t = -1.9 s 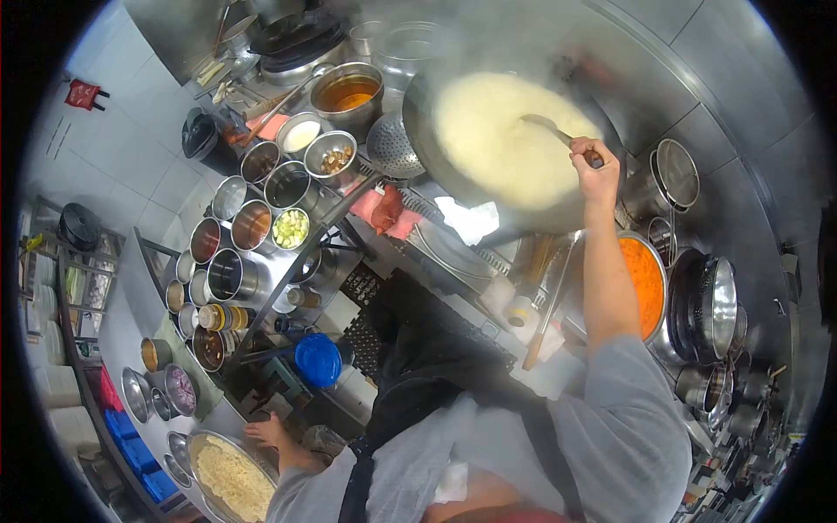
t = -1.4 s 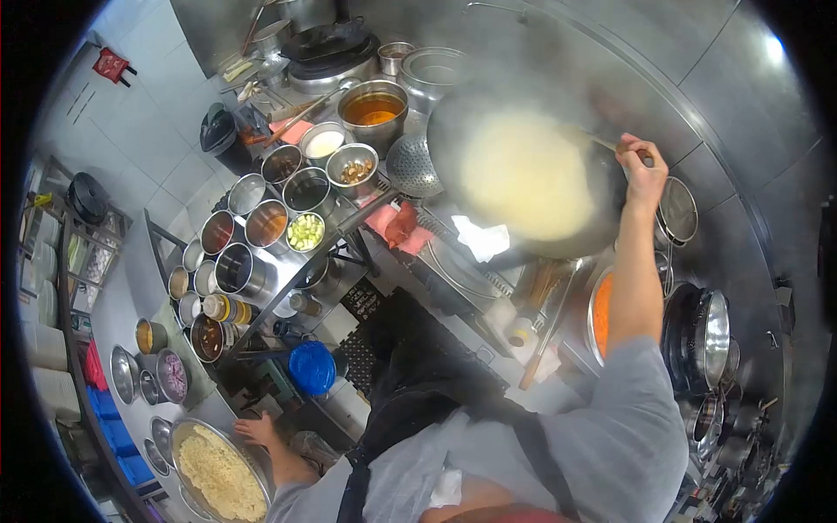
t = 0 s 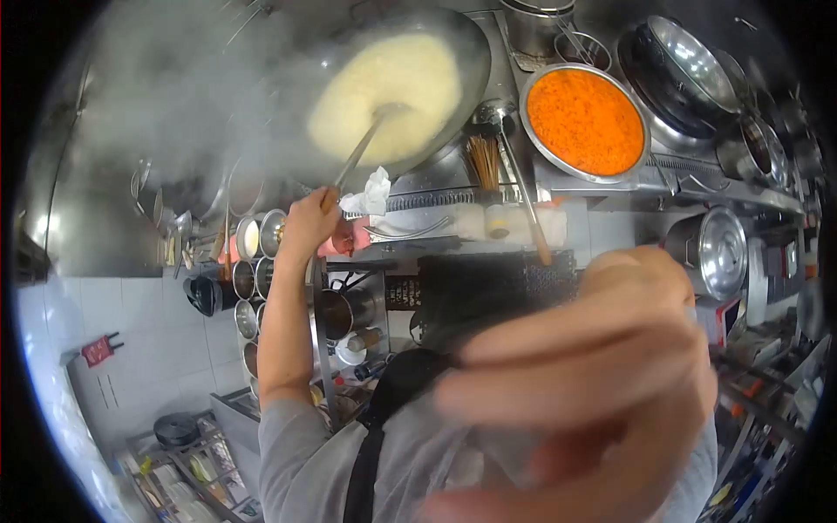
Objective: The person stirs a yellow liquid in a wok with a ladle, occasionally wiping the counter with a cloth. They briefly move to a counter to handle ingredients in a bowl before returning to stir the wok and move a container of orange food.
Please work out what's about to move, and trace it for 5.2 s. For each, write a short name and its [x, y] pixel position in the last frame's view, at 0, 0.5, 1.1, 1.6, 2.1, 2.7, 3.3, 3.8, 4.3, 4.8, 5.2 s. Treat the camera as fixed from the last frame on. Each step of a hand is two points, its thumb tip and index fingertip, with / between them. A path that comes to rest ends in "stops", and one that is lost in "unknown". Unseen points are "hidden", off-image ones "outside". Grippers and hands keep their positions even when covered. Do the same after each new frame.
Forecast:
long metal spatula with wooden handle: [356, 156] [343, 95] [242, 160] [276, 208] [329, 123] [309, 96] [274, 220] [329, 145] [341, 94] [254, 154] [272, 217]
left hand: [333, 202]/[329, 188] [331, 117]/[330, 119] [208, 212]/[210, 194] [250, 253]/[251, 233] [309, 157]/[308, 144] [291, 125]/[294, 117] [244, 267]/[243, 246] [306, 182]/[307, 172] [326, 119]/[328, 118] [219, 199]/[226, 184] [241, 265]/[242, 247]
right hand: [513, 505]/[502, 485] [569, 344]/[570, 336] [550, 328]/[550, 325] [542, 297]/[542, 294] [562, 340]/[564, 336] [549, 315]/[548, 309] [545, 310]/[543, 307] [547, 329]/[549, 327] [547, 333]/[547, 329] [544, 339]/[545, 336] [535, 305]/[536, 301]

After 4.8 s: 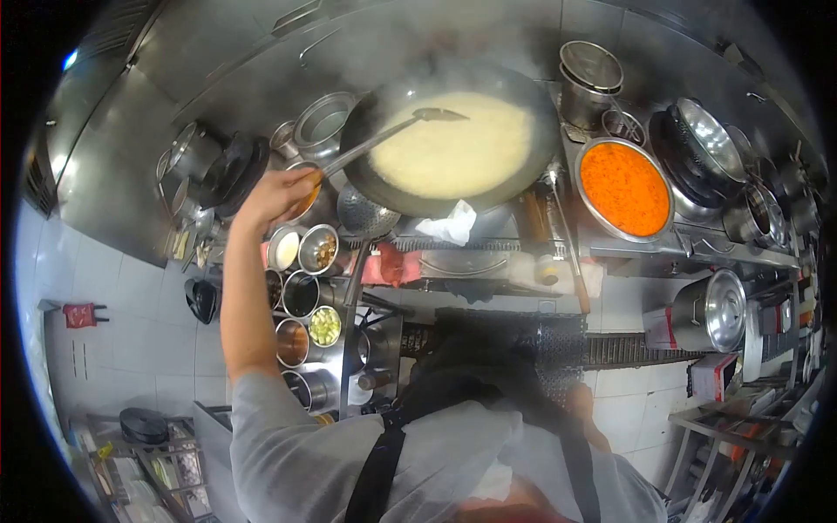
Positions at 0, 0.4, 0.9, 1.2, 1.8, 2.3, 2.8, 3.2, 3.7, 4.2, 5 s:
long metal spatula with wooden handle: [364, 148] [359, 218] [418, 164] [430, 131] [370, 149] [372, 207] [423, 146] [425, 125] [359, 191] [395, 195] [427, 118]
left hand: [314, 180]/[319, 170] [312, 259]/[313, 242] [391, 190]/[391, 178] [410, 151]/[411, 145] [311, 182]/[315, 173] [335, 239]/[337, 223] [400, 166]/[401, 162] [408, 140]/[405, 141] [295, 231]/[297, 218] [367, 226]/[364, 212] [408, 131]/[406, 129]
right hand: [569, 387]/[569, 384] [565, 352]/[566, 350] [576, 383]/[574, 381] [573, 388]/[571, 386] [570, 387]/[570, 385] [569, 353]/[568, 350] [577, 388]/[574, 386] [573, 374]/[572, 371] [565, 381]/[564, 378] [569, 364]/[569, 360] [573, 374]/[573, 371]

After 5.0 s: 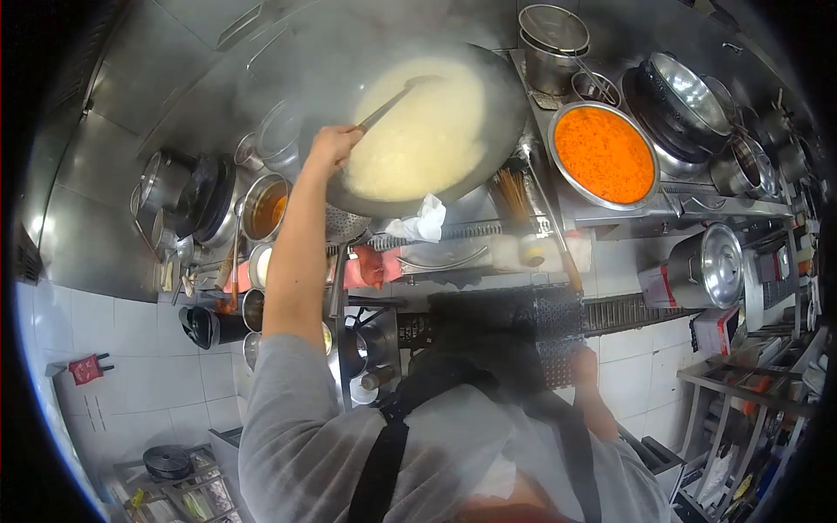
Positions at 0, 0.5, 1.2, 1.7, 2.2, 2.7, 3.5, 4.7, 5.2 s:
long metal spatula with wooden handle: [379, 112] [314, 214] [382, 149] [387, 123] [431, 155] [523, 185] [429, 157] [545, 179] [431, 157]
left hand: [361, 130]/[359, 128] [258, 263]/[258, 249] [359, 179]/[358, 172] [377, 149]/[377, 154] [467, 246]/[476, 217] [427, 223]/[423, 206] stops
right hand: [572, 351]/[573, 348] [569, 348]/[567, 345] [579, 362]/[577, 360] [574, 347]/[572, 341] [482, 260]/[473, 245] [604, 277]/[604, 240] [479, 180]/[468, 165] [592, 204]/[586, 193] [482, 175]/[473, 164]

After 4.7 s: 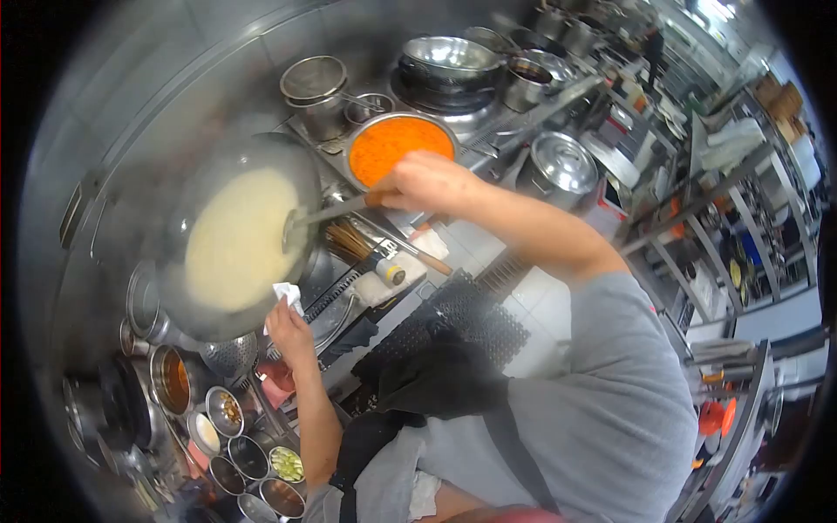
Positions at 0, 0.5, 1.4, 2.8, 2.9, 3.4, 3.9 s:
long metal spatula with wooden handle: [340, 209] [259, 252] [288, 170] [261, 172] [275, 166] [314, 205] [261, 235]
left hand: [289, 307]/[283, 294] [286, 310]/[280, 298] [285, 310]/[279, 298] [347, 399]/[344, 399] [375, 419]/[375, 422] [371, 430]/[367, 431] [370, 422]/[371, 424]
right hand: [386, 200]/[378, 195] [302, 240]/[292, 236] [335, 147]/[327, 140] [293, 165]/[284, 162] [305, 152]/[299, 145] [369, 176]/[358, 169] [300, 226]/[289, 223]

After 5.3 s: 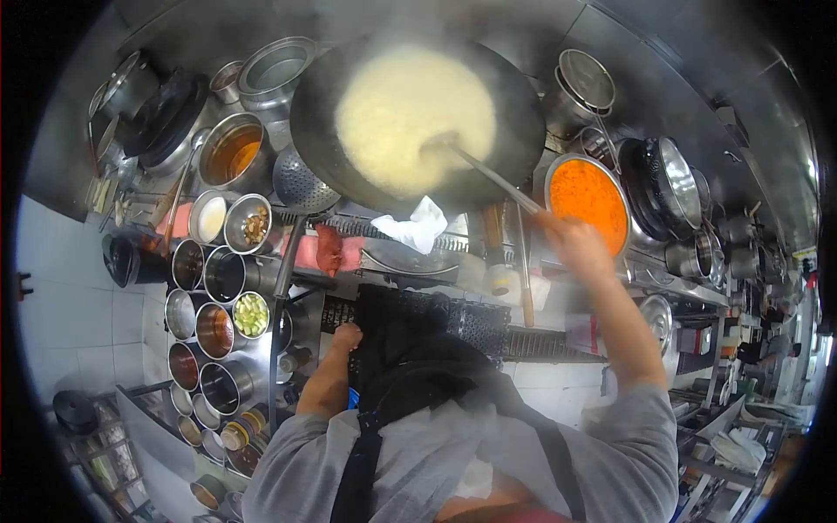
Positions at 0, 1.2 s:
long metal spatula with wooden handle: [500, 182] [563, 177]
left hand: [357, 333]/[355, 333] [342, 355]/[338, 356]
right hand: [552, 227]/[544, 213] [615, 220]/[617, 204]

